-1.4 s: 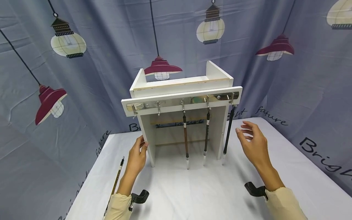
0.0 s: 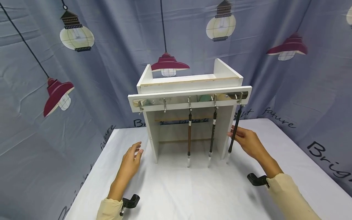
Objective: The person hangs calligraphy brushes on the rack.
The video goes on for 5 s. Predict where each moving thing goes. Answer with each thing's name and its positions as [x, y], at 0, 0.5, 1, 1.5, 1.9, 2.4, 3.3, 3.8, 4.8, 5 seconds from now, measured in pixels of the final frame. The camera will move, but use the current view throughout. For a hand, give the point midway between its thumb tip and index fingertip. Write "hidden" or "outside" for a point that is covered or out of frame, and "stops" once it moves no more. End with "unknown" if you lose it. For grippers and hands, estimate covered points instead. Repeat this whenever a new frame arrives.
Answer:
dark-handled calligraphy brush: hidden [124, 184] [124, 183] [125, 182] [125, 182] [125, 182] [134, 171] [144, 159] [151, 151] [151, 151]
left hand: [146, 147] [134, 169] [133, 176] [132, 176] [131, 176] [131, 176] [140, 168] [149, 159] [155, 153] [155, 153]

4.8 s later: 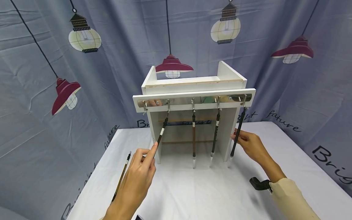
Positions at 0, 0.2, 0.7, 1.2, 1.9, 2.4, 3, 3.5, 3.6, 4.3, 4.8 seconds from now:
dark-handled calligraphy brush: [155, 150] [155, 150] [155, 150] [157, 149] [158, 147] [161, 147] [165, 145] [166, 143] [166, 143] [171, 139] [172, 140]
left hand: [158, 153] [158, 153] [159, 152] [161, 151] [161, 148] [164, 150] [167, 151] [170, 149] [170, 148] [176, 142] [178, 144]

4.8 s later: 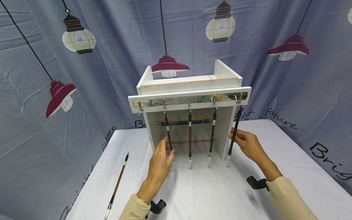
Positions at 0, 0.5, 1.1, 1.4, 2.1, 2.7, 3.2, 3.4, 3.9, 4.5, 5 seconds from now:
left hand: [175, 144] [165, 149] [137, 159] [131, 167] [127, 173] [126, 176] stops

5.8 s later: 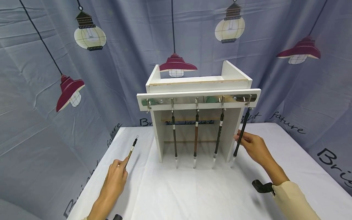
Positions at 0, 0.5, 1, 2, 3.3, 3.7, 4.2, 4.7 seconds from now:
golden-brown calligraphy brush: [123, 169] [125, 163] [127, 160] [133, 157] [138, 152] [138, 151] [142, 149] [147, 145]
left hand: [130, 163] [133, 158] [132, 159] [137, 157] [141, 152] [143, 152] [145, 151] [151, 147]

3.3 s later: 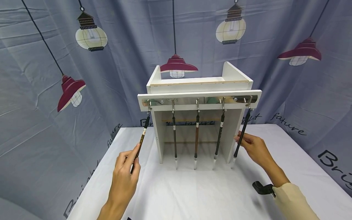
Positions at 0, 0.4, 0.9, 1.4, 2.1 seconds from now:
golden-brown calligraphy brush: [138, 152] [139, 151] [142, 149] [148, 145] [153, 142]
left hand: [142, 152] [143, 152] [146, 152] [152, 148] [157, 143]

